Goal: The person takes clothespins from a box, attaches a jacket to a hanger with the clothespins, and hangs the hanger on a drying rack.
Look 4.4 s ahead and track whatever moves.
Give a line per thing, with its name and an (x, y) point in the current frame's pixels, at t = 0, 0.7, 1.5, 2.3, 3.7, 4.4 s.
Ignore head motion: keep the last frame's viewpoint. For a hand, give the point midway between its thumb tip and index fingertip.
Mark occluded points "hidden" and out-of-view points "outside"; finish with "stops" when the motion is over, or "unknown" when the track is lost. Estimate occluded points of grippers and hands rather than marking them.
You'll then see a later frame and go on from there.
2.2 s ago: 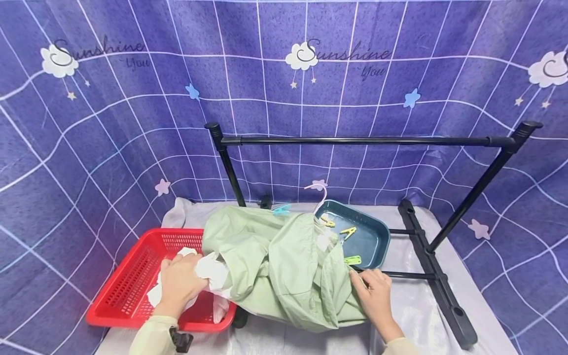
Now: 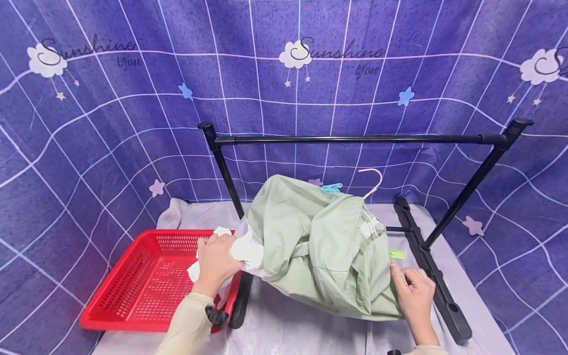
green and white jacket pinned to a pink hanger: (318, 249) (331, 250) (345, 253) (354, 255) (366, 256) (371, 259)
left hand: (232, 249) (242, 253) (255, 255) (264, 256) (278, 259) (283, 259)
right hand: (390, 274) (403, 278) (419, 287) (429, 289) (444, 293) (448, 295)

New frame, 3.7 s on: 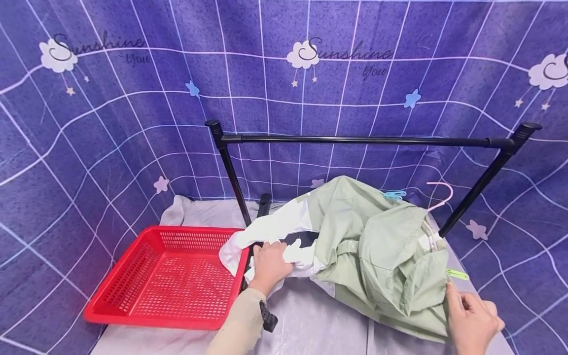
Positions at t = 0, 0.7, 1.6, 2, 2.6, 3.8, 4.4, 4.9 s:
green and white jacket pinned to a pink hanger: (369, 257) (374, 260) (381, 262) (384, 264) (387, 266) stops
left hand: (281, 258) (286, 258) (292, 261) (293, 263) (295, 264) (295, 263) (286, 247) (268, 233)
right hand: (447, 296) (451, 298) (462, 303) (466, 305) (471, 306) (475, 310) stops

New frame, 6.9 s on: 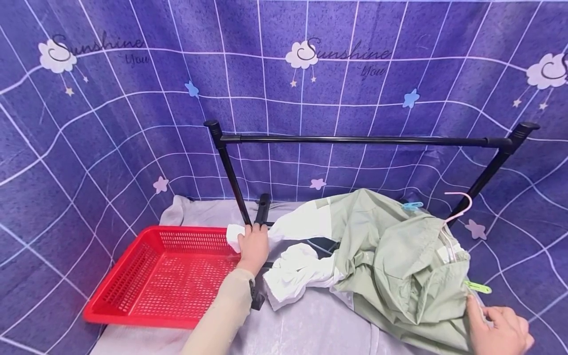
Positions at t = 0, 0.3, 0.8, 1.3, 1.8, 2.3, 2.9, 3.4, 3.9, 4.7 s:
left hand: (258, 232) (267, 230) (286, 236) (298, 254) (297, 262) (298, 259) (285, 237) (263, 223) (243, 217) (232, 206)
right hand: (471, 308) (471, 309) (471, 308) (470, 309) (469, 309) (470, 306) (473, 304) (475, 303) (476, 298) (471, 288)

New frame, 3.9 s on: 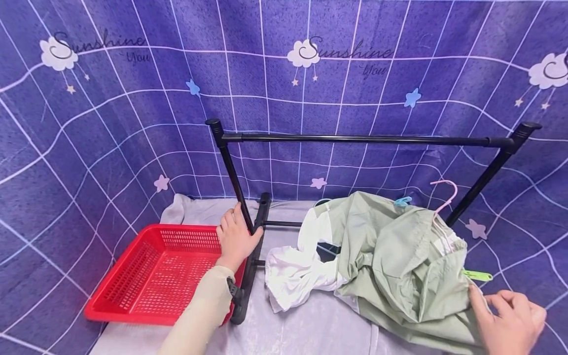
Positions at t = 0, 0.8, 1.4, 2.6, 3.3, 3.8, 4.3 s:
green and white jacket pinned to a pink hanger: (387, 266) (385, 264) (385, 261) (384, 259) (383, 252) (380, 246) (377, 242)
left hand: (244, 216) (233, 205) (233, 198) stops
right hand: (477, 298) (472, 287) (469, 284) (463, 280) (465, 273) (462, 263) (461, 257)

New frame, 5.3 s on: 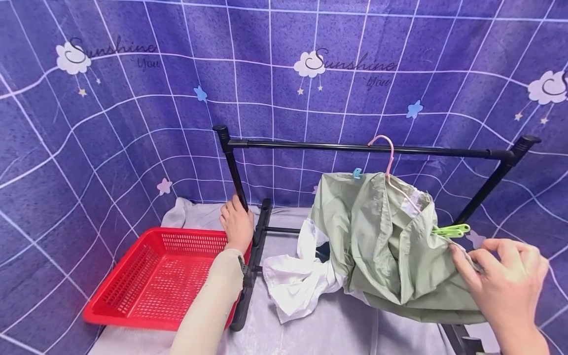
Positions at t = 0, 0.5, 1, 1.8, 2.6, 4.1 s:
green and white jacket pinned to a pink hanger: (377, 243) (374, 241) (373, 241) (370, 244) (365, 241) (366, 240)
right hand: (461, 256) (450, 252) (447, 253) (437, 256) (426, 255) (437, 253)

